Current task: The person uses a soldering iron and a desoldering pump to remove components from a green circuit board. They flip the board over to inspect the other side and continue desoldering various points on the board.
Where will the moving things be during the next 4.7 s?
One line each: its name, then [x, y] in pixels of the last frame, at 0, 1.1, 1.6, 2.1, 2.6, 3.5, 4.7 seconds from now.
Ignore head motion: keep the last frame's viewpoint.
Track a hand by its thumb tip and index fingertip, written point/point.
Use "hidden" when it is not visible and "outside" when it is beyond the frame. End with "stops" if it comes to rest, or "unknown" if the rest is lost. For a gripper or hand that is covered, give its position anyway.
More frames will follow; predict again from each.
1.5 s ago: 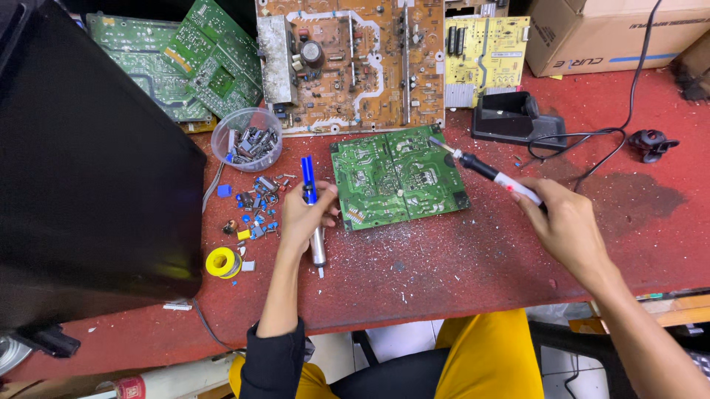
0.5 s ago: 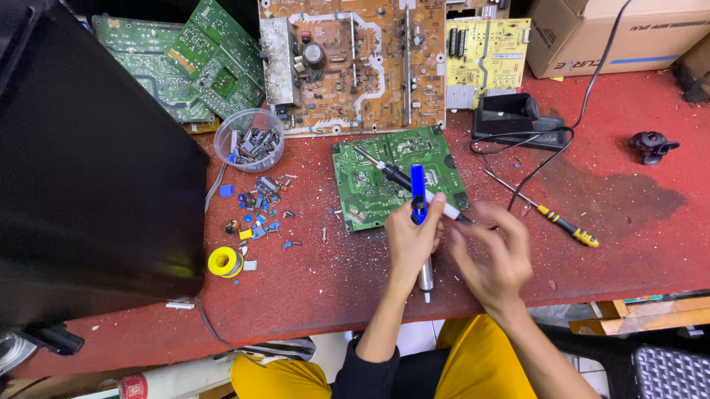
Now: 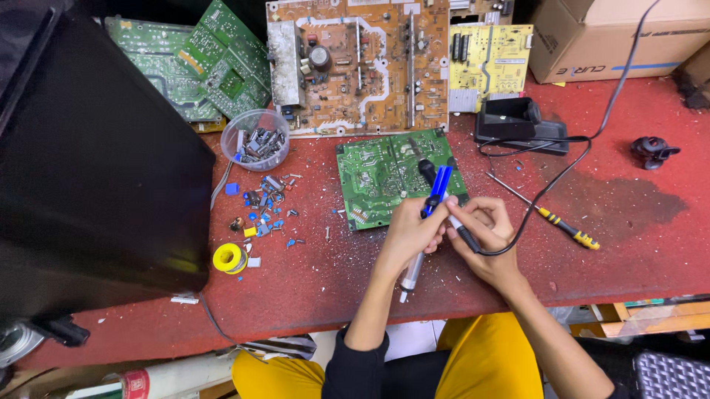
blue and silver desoldering pump: [427, 227] [319, 166] [334, 172] [332, 176] [335, 175] [346, 176] [331, 172]
black and white soldering iron: [443, 196] [473, 223] [473, 250] [470, 251] [473, 255] stops
left hand: [452, 197]/[448, 222] [308, 156]/[314, 150] [339, 175]/[340, 165] [340, 183]/[337, 163] [338, 179]/[337, 168] [352, 180]/[347, 170] [337, 175]/[331, 163]
right hand: [449, 228]/[451, 202] [480, 231]/[487, 225] [480, 254]/[483, 246] [475, 255]/[474, 249] [479, 257]/[479, 249] [477, 260]/[477, 256] [479, 263]/[477, 260]

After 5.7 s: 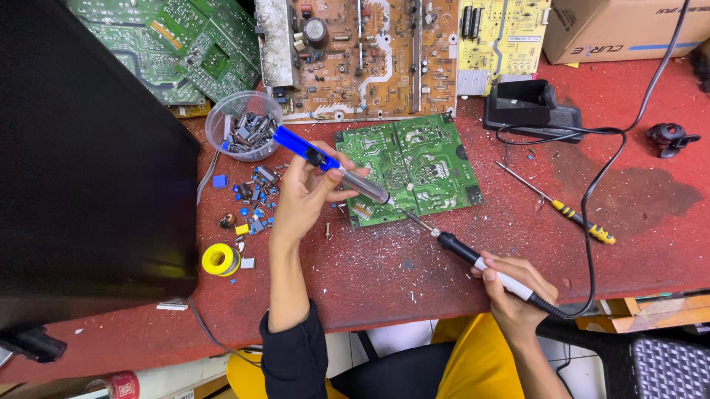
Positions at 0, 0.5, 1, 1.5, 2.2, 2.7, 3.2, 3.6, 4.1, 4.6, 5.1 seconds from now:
blue and silver desoldering pump: [334, 166] [335, 168] [354, 168] [360, 169] [371, 178] [272, 173] [270, 174] [273, 160] [312, 159] [333, 164] [338, 165]
black and white soldering iron: [483, 263] [481, 263] [504, 256] [508, 257] [504, 258] [489, 255] stops
left hand: [341, 170]/[335, 157] [342, 169]/[337, 159] [362, 171]/[353, 149] [371, 174]/[362, 155] [382, 182]/[376, 167] [241, 182]/[277, 172] [247, 163]/[252, 170] [273, 157]/[258, 139] [315, 159]/[306, 142] [340, 163]/[330, 148] [348, 165]/[338, 150]
right hand: [489, 266]/[487, 263] [487, 267]/[487, 265] [514, 262]/[514, 255] [519, 261]/[517, 256] [514, 260]/[512, 255] [498, 258]/[494, 254] stops

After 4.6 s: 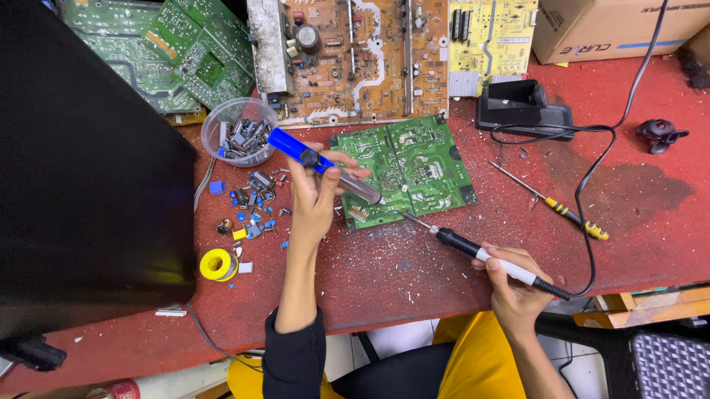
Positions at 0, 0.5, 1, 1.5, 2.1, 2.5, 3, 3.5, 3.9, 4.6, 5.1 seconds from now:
black and white soldering iron: [483, 255] [482, 255] [483, 256] [494, 200] [494, 196] [494, 194] [491, 195] [486, 196] [490, 198] [489, 188] [488, 185]
right hand: [492, 255]/[489, 252] [491, 256]/[489, 253] [492, 256]/[488, 254] [497, 196]/[499, 193] [502, 187]/[502, 187] [500, 185]/[500, 185] [478, 194]/[494, 184] [473, 197]/[472, 188] [479, 195]/[477, 188] [476, 189]/[476, 182] [475, 186]/[473, 179]

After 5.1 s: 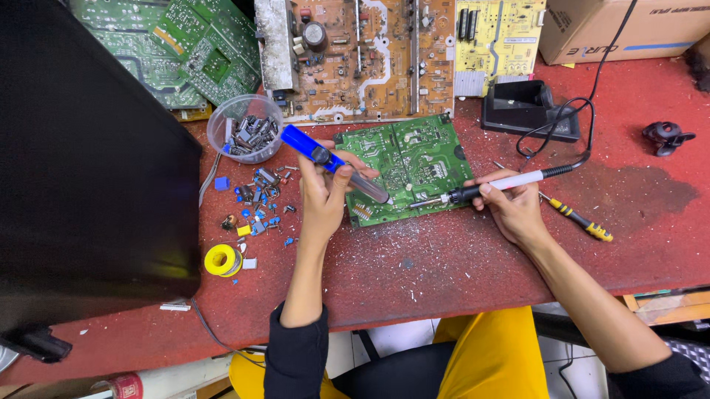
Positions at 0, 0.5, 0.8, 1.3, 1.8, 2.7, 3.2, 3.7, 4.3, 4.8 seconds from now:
blue and silver desoldering pump: [336, 165] [357, 172] [369, 176] [298, 174] [269, 173] [270, 168] [278, 166] [280, 166] stops
black and white soldering iron: [491, 186] [497, 186] [497, 185] [493, 185] [490, 189] [493, 200] [494, 202] [495, 199] [494, 201] [494, 207]
left hand: [346, 168]/[334, 147] [369, 176]/[356, 153] [386, 183]/[374, 160] [319, 168]/[312, 153] [261, 174]/[293, 175] [281, 156]/[263, 152] [290, 154]/[271, 150] [294, 153]/[274, 150] stops
right hand: [479, 187]/[477, 180] [485, 185]/[484, 179] [485, 185]/[485, 179] [483, 186]/[482, 180] [477, 190]/[476, 182] [479, 203]/[480, 196] [479, 206]/[481, 199] [480, 204]/[482, 197] [478, 205]/[481, 199] [474, 208]/[480, 203]

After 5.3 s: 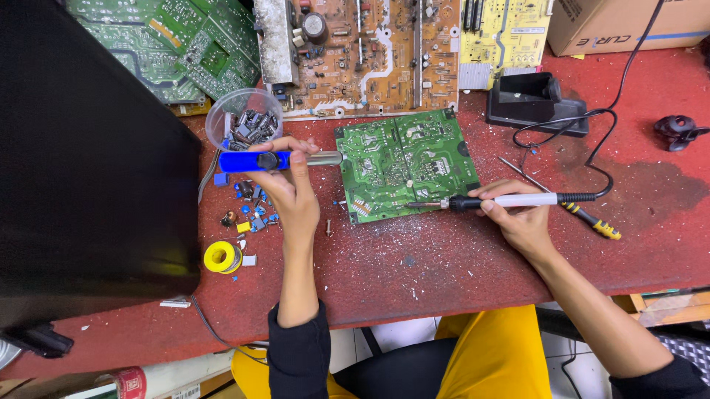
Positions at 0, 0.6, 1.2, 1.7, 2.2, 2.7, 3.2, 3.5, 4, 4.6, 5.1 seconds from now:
blue and silver desoldering pump: [282, 161] [283, 160] [285, 160] [282, 157] [312, 160] [312, 160] [309, 160] [301, 158] [301, 158] [313, 160] [339, 162]
black and white soldering iron: [498, 201] [499, 197] [497, 188] [497, 187] [495, 198] [496, 200] [491, 232] [493, 232] [472, 263] [473, 261] [487, 257]
left hand: [293, 151]/[273, 143] [295, 152]/[274, 143] [292, 152]/[274, 143] [287, 152]/[269, 139] [320, 156]/[303, 137] [322, 157]/[304, 138] [316, 155]/[297, 137] [310, 154]/[290, 136] [308, 154]/[291, 136] [324, 157]/[306, 137] [350, 163]/[340, 137]
right hand: [480, 202]/[483, 198] [484, 198]/[485, 194] [480, 187]/[481, 182] [482, 185]/[480, 179] [479, 198]/[480, 190] [481, 200]/[481, 193] [468, 232]/[473, 224] [469, 234]/[472, 227] [458, 259]/[456, 256] [456, 257]/[456, 255] [470, 252]/[469, 245]

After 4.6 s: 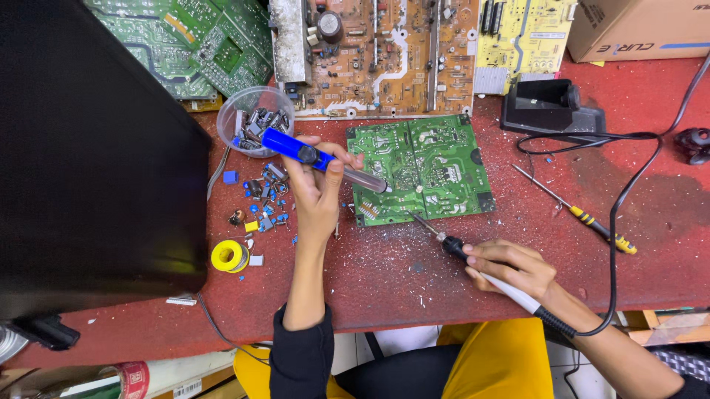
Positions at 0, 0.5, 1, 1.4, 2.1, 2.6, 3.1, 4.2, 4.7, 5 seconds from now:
blue and silver desoldering pump: [326, 163] [352, 165] [376, 173] [300, 168] [287, 153] [286, 152] [287, 152] [299, 166] [285, 158] [302, 158]
black and white soldering iron: [485, 272] [499, 268] [516, 254] [506, 246] [503, 253] [491, 252] [489, 254] [489, 252] [493, 244] [496, 233]
left hand: [337, 159]/[320, 139] [363, 167]/[354, 140] [393, 181]/[386, 154] [333, 162]/[320, 145] [304, 153]/[291, 135] [306, 152]/[294, 133] [306, 150]/[297, 134] [291, 157]/[281, 153] [291, 157]/[272, 132] [303, 155]/[291, 138]
right hand: [467, 267]/[467, 264] [481, 262]/[481, 254] [495, 248]/[501, 243] [482, 242]/[486, 237] [479, 247]/[479, 241] [470, 248]/[470, 242] [469, 251]/[467, 244] [468, 248]/[466, 241] [469, 242]/[470, 236] [475, 229]/[478, 225]

